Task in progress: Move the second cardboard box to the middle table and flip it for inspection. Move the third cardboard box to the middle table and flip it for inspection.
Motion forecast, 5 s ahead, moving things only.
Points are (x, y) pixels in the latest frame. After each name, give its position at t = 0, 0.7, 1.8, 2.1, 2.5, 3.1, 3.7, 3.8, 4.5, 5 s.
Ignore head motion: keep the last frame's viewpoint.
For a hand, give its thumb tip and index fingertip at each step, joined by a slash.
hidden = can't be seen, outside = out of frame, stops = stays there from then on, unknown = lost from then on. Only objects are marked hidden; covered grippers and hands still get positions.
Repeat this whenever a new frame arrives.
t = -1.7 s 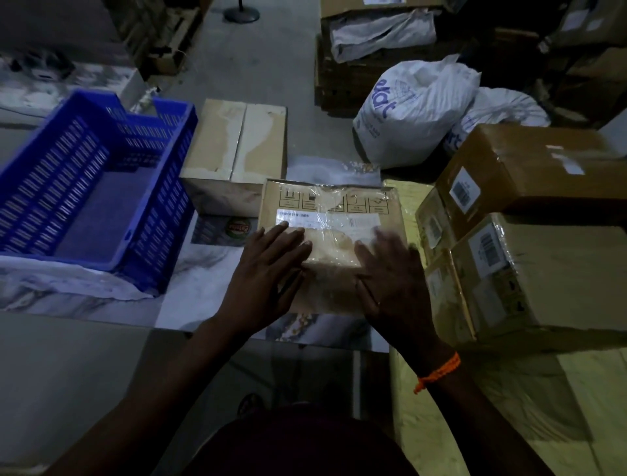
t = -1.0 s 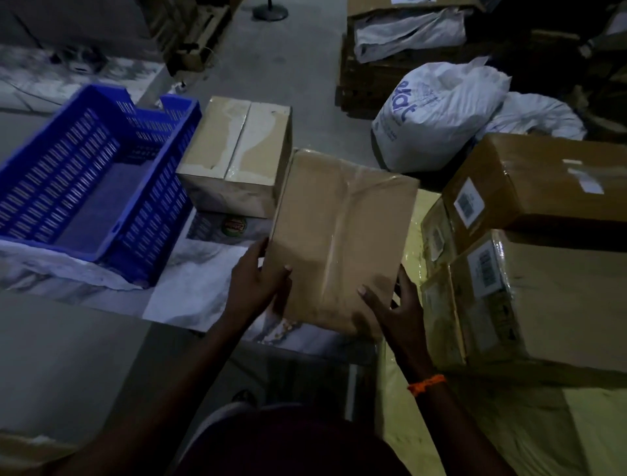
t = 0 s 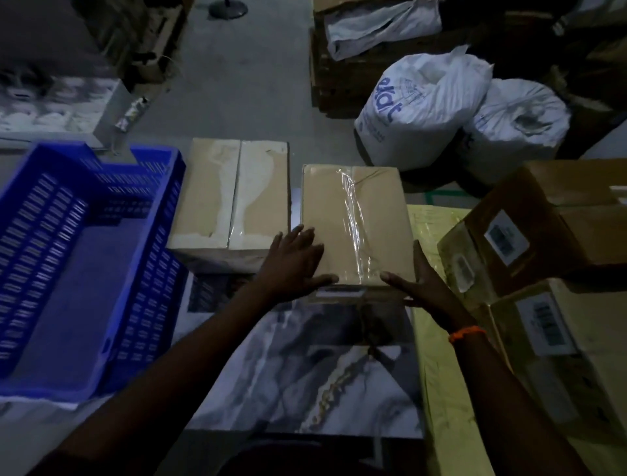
brown cardboard box with clear tape and barcode label: (355, 231) (339, 213) (342, 207) (340, 207) (338, 208) (338, 219) stops
PICO cardboard box with battery warning and torn face: (573, 358) (573, 358) (573, 358) (573, 358) (573, 358) (573, 358) outside outside (413, 430) (310, 390)
left hand: (334, 277)/(317, 249) (293, 217)/(279, 207) (290, 181)/(280, 150) (283, 265)/(289, 233) (288, 259)/(289, 235) (497, 383)/(494, 366) outside/(605, 338) outside/(612, 369) outside outside
right hand: (378, 279)/(408, 235) (358, 247)/(402, 223) (321, 248)/(345, 225) (344, 243)/(393, 223) (347, 244)/(390, 223) (589, 420)/(619, 399) outside outside outside outside/(380, 445)

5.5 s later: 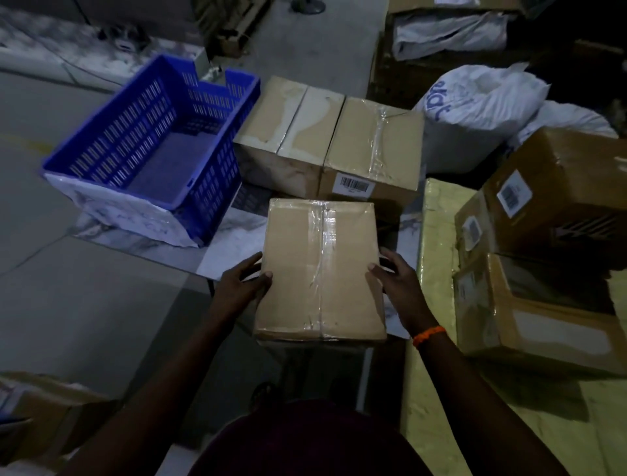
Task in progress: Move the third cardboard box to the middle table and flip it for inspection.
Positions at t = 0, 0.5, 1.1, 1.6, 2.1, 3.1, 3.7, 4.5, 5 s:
PICO cardboard box with battery warning and torn face: (320, 271) (324, 262) (345, 242) (343, 245) (324, 248) (316, 288) (320, 287) (355, 245) (381, 245)
left hand: (270, 271)/(264, 249) (277, 235)/(268, 223) (259, 226)/(274, 230) (276, 218)/(279, 219) (267, 235)/(259, 213) (262, 309)/(264, 297) (282, 255)/(278, 237) (285, 237)/(286, 233) (319, 242)/(312, 232)
right hand: (369, 266)/(377, 249) (372, 256)/(379, 232) (408, 275)/(413, 263) (427, 243)/(410, 242) (406, 230)/(385, 228) (367, 315)/(372, 300) (361, 256)/(362, 247) (441, 270)/(425, 262) (463, 274)/(451, 264)

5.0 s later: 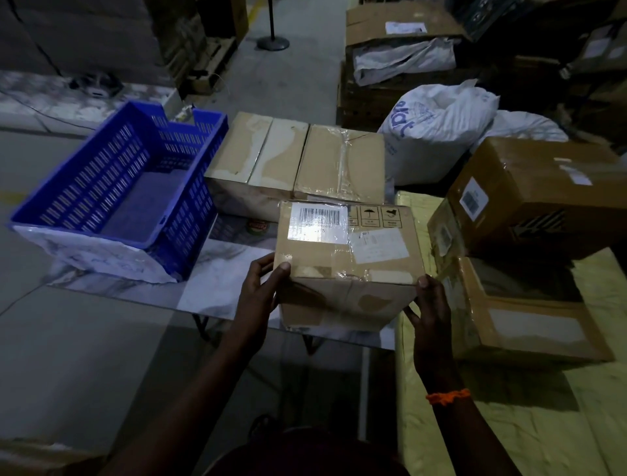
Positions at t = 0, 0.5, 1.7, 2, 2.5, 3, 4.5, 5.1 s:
PICO cardboard box with battery warning and torn face: (349, 261) (284, 250) (314, 272) (312, 267) (308, 301) (311, 305) (327, 266) (329, 266)
left hand: (288, 265)/(283, 255) (198, 263)/(195, 236) (251, 260)/(246, 249) (222, 247)/(231, 250) (228, 306)/(242, 310) (249, 291)/(243, 278) (300, 271)/(298, 243) (320, 277)/(315, 250)
right hand: (424, 280)/(415, 272) (349, 268)/(359, 258) (377, 262)/(379, 254) (398, 252)/(390, 255) (392, 309)/(380, 310) (372, 299)/(384, 289) (350, 273)/(365, 245) (330, 269)/(340, 242)

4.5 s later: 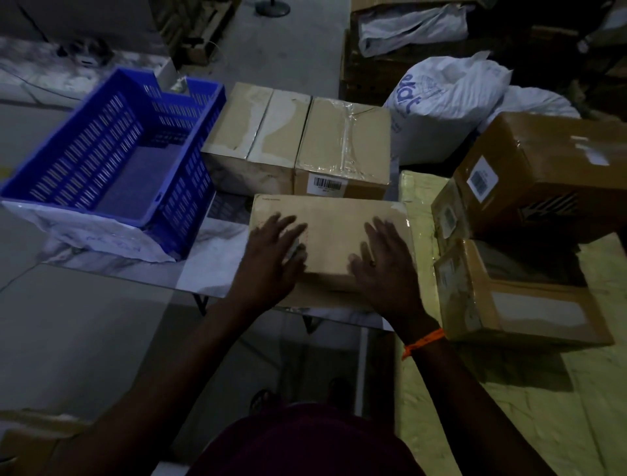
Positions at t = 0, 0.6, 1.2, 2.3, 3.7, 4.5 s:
PICO cardboard box with battery warning and torn face: (329, 247) (331, 247) (331, 247) (327, 260) (329, 263) (330, 266)
left hand: (302, 251)/(300, 222) (322, 258)/(317, 230) (308, 282)/(306, 250) (245, 256)/(253, 250) (322, 286)/(312, 252) (285, 261)/(274, 235)
right hand: (353, 255)/(369, 226) (333, 250)/(343, 223) (341, 284)/(352, 252) (405, 256)/(402, 247) (342, 282)/(355, 254) (377, 268)/(392, 249)

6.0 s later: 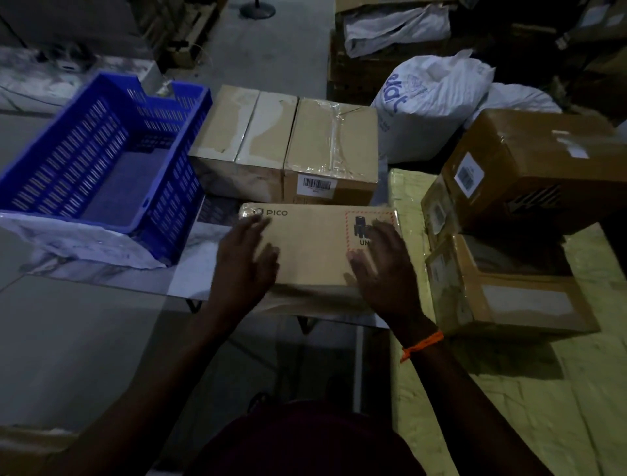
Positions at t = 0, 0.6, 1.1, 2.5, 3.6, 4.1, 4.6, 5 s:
PICO cardboard box with battery warning and torn face: (318, 255) (320, 255) (320, 255) (318, 257) (325, 262) (325, 262) (324, 261) (282, 253)
left hand: (277, 250)/(267, 219) (312, 264)/(303, 235) (311, 294)/(306, 257) (244, 291)/(244, 270) (316, 270)/(304, 243) (306, 312)/(299, 280) (306, 313)/(299, 280) (273, 310)/(275, 273)
right hand: (352, 251)/(368, 227) (327, 256)/(341, 228) (335, 289)/(343, 257) (391, 281)/(393, 261) (333, 260)/(347, 234) (347, 300)/(348, 279) (370, 291)/(398, 275) (345, 265)/(338, 253)

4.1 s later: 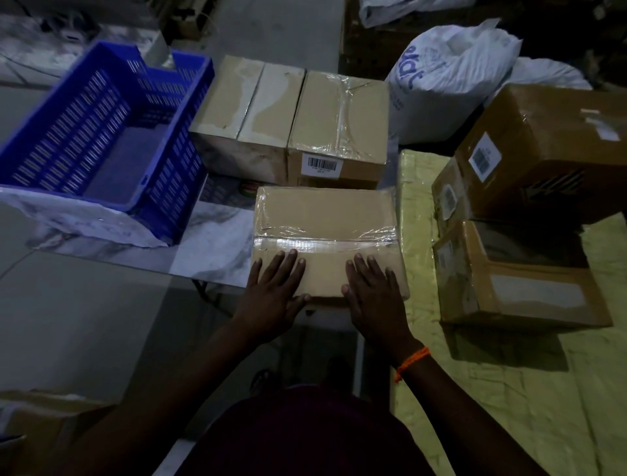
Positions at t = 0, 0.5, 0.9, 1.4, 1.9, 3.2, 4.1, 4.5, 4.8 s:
PICO cardboard box with battery warning and torn face: (328, 245) (326, 246) (281, 236) (252, 223) (287, 219) (299, 214) (295, 220) (255, 242) (265, 262)
left hand: (306, 297)/(300, 264) (305, 298)/(300, 264) (270, 294)/(273, 257) (210, 238)/(199, 217) (219, 196)/(203, 189) (275, 247)/(287, 223) (255, 218)/(232, 185) (161, 221)/(172, 218) (202, 273)/(199, 264)
right hand: (348, 286)/(350, 264) (372, 278)/(402, 262) (346, 250)/(339, 238) (297, 197)/(309, 170) (335, 217)/(354, 197) (321, 242)/(321, 222) (336, 210)/(352, 175) (322, 245)/(331, 214) (339, 262)/(326, 257)

